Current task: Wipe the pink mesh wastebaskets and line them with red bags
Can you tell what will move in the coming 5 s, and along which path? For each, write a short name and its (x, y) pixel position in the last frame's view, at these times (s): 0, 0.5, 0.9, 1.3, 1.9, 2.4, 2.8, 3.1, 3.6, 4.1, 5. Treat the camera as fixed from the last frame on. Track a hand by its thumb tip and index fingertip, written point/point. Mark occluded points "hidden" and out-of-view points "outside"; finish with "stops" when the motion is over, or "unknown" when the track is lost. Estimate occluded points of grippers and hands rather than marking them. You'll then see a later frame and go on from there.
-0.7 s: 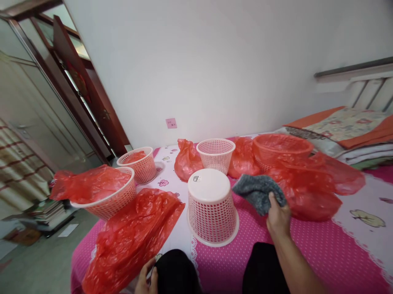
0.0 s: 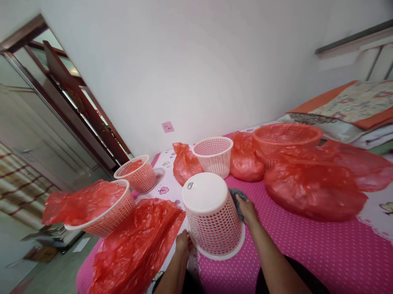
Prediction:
pink mesh wastebasket: (213, 216) (206, 198) (220, 203) (220, 204) (223, 203) (222, 206) (227, 204) (227, 202) (223, 196) (220, 198) (222, 203)
gray cleaning cloth: (253, 196) (248, 197) (263, 180) (250, 180) (243, 181) (232, 183) (208, 190) (206, 193) (207, 206) (233, 213) (263, 185)

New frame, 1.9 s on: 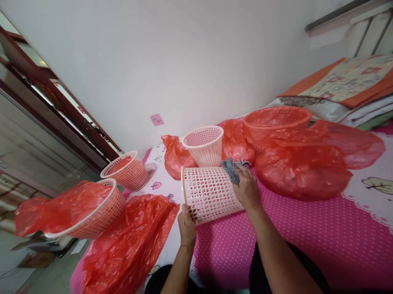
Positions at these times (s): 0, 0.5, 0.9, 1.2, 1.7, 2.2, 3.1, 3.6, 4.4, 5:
pink mesh wastebasket: (213, 194) (212, 197) (218, 195) (218, 192) (214, 187) (210, 189) (213, 194) (213, 205) (213, 192) (212, 193)
gray cleaning cloth: (233, 170) (222, 173) (197, 182) (195, 186) (198, 199) (224, 202) (253, 172) (242, 171) (251, 166) (253, 167)
left hand: (185, 203)/(200, 207) (186, 210)/(202, 215) (186, 211)/(202, 213) (186, 203)/(198, 205) (182, 188)/(195, 191) (183, 188)/(196, 197) (183, 204)/(192, 211) (179, 210)/(185, 207) (189, 198)/(194, 203) (190, 199)/(196, 205)
right hand: (233, 176)/(230, 167) (220, 184)/(214, 173) (202, 201)/(186, 189) (206, 206)/(187, 204) (207, 211)/(199, 215) (229, 204)/(222, 205) (259, 175)/(260, 170) (245, 176)/(244, 172) (256, 166)/(254, 166) unknown

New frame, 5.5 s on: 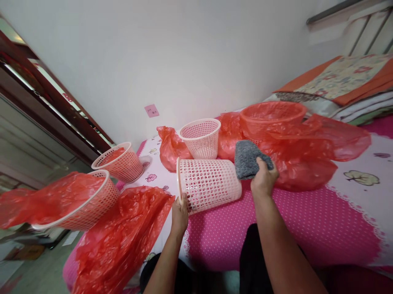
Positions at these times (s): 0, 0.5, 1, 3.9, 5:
gray cleaning cloth: (249, 159) (223, 161) (210, 162) (231, 174) (187, 176)
right hand: (257, 158)/(258, 156) (225, 167)/(223, 158) (209, 167)/(206, 161) (233, 186)/(229, 174) (193, 194)/(182, 178)

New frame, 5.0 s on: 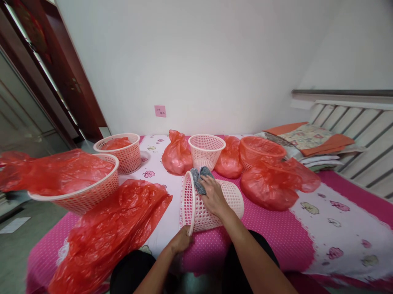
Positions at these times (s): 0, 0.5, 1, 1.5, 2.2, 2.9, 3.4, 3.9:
gray cleaning cloth: (201, 179) (203, 194) (214, 208) (237, 195) (238, 211) (231, 192) (225, 181) (208, 176)
right hand: (204, 194)/(196, 179) (205, 217)/(195, 196) (225, 231)/(209, 211) (242, 209)/(235, 192) (241, 229)/(234, 210) (232, 200)/(230, 190) (221, 185)/(220, 182) (204, 180)/(203, 176)

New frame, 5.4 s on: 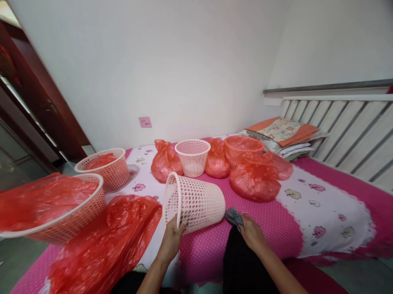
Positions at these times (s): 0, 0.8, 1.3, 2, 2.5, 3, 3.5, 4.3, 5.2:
pink mesh wastebasket: (194, 203) (187, 192) (188, 193) (193, 199) (195, 199) (195, 197) (193, 198) (193, 205) (195, 203)
gray cleaning cloth: (234, 216) (234, 216) (203, 168) (163, 179) (188, 165) (220, 183) (220, 203) (220, 218) (169, 227)
left hand: (188, 219)/(191, 213) (193, 219)/(198, 217) (197, 220)/(201, 222) (194, 227)/(199, 228) (199, 228)/(201, 229) (200, 227)/(203, 229) (202, 229)/(204, 229) (164, 188)/(166, 190) (169, 193)/(170, 189)
right hand: (239, 220)/(235, 222) (239, 216)/(237, 214) (203, 171)/(201, 164) (165, 185)/(158, 186) (190, 171)/(189, 163) (217, 185)/(223, 178) (216, 208)/(221, 195) (217, 223)/(217, 209) (178, 243)/(166, 226)

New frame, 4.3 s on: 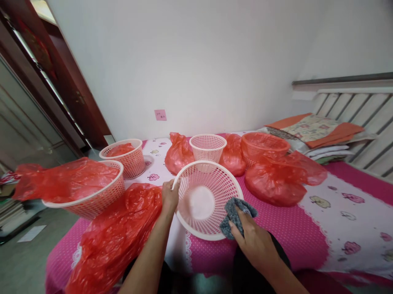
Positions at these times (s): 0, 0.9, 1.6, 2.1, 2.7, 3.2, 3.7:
pink mesh wastebasket: (207, 199) (210, 198) (209, 196) (208, 196) (205, 196) (198, 196) hidden
gray cleaning cloth: (236, 216) (185, 218) (191, 228) (199, 233) (214, 229) (253, 195) (248, 200)
left hand: (179, 180)/(181, 182) (184, 185)/(185, 181) (184, 197)/(183, 183) (184, 196)/(183, 183) (182, 198)/(180, 184) (176, 202)/(175, 188) unknown
right hand: (233, 220)/(233, 206) (192, 234)/(182, 216) (189, 246)/(186, 244) (200, 260)/(199, 256) (223, 250)/(218, 253) (262, 209)/(250, 199) (244, 213)/(242, 207)

